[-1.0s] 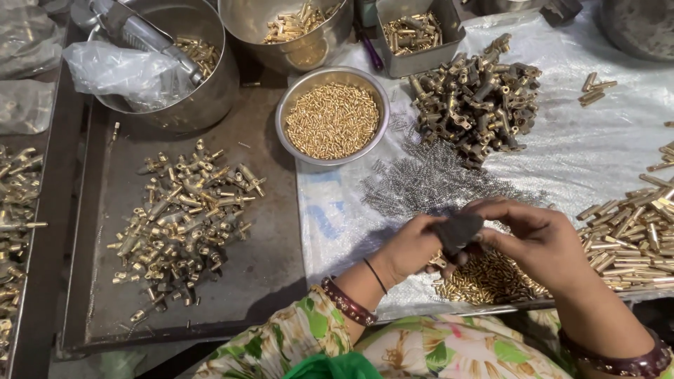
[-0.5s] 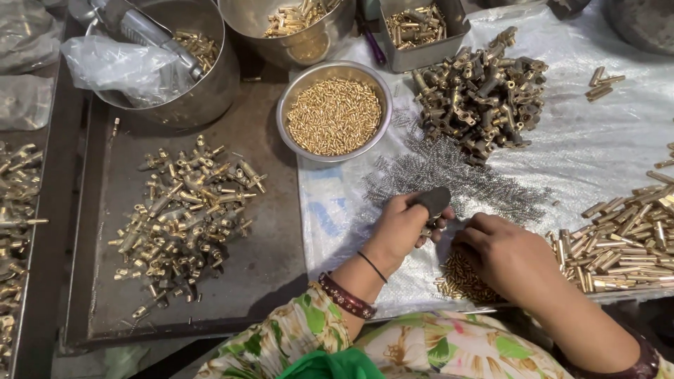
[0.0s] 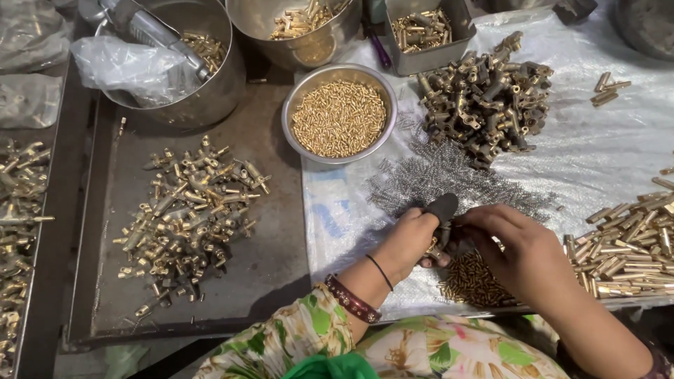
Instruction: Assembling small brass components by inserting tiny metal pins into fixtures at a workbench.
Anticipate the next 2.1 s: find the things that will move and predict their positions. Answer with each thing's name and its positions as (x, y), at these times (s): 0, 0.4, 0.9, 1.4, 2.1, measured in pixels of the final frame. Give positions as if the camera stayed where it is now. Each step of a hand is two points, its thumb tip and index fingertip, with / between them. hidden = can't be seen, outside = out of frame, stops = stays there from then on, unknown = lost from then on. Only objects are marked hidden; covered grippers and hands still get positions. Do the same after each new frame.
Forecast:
handful of brass fittings: (437, 245) (437, 249) (438, 236) (442, 244) (447, 218)
single dark brass fitting: hidden hidden hidden (539, 147) (466, 203)
left hand: (446, 208)/(454, 233) (446, 216)/(458, 230) (441, 191)/(466, 232) (449, 220)/(464, 228) (444, 214)/(455, 198)
right hand: (472, 237)/(466, 222) (467, 240)/(466, 228) (522, 142)/(533, 116) (547, 163)/(561, 150) (486, 257)/(479, 237)

